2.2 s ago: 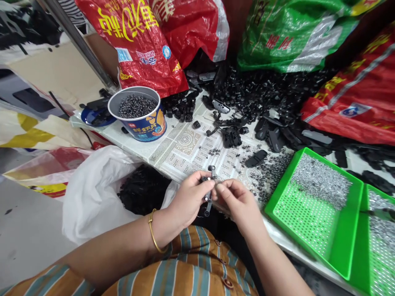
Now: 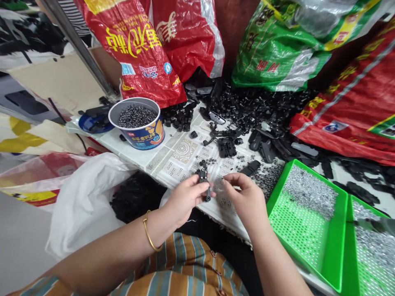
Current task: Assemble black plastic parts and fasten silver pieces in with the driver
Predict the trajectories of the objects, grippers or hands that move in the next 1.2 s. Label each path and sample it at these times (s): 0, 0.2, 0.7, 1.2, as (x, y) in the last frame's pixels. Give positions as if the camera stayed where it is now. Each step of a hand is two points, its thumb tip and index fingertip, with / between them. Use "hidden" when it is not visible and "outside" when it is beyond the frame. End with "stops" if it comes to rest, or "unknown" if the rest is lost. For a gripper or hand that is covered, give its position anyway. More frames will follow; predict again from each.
left hand: (211, 185)/(211, 181) (215, 191)/(215, 183) (213, 191)/(215, 189) (215, 193)/(218, 188)
right hand: (224, 181)/(225, 180) (216, 190)/(215, 188) (217, 194)/(220, 195) (216, 192)/(218, 193)

